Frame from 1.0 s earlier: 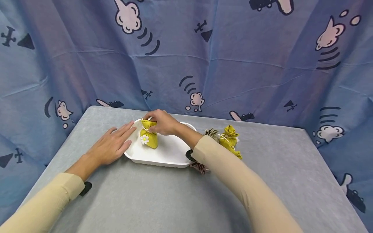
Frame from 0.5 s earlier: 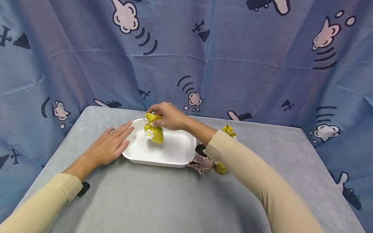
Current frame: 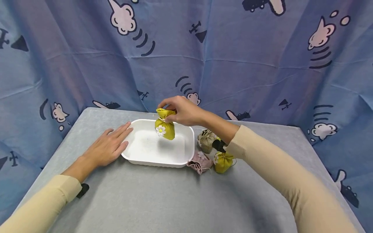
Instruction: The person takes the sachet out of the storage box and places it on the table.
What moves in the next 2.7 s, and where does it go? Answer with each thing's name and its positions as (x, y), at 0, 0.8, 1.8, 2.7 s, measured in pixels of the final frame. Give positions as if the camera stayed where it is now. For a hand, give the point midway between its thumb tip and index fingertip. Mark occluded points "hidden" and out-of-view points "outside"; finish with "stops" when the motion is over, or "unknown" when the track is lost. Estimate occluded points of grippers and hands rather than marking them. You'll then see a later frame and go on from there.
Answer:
yellow sachet with white flower: (166, 126) (203, 127) (250, 137) (245, 151)
right hand: (168, 116) (206, 113) (257, 122) (249, 140)

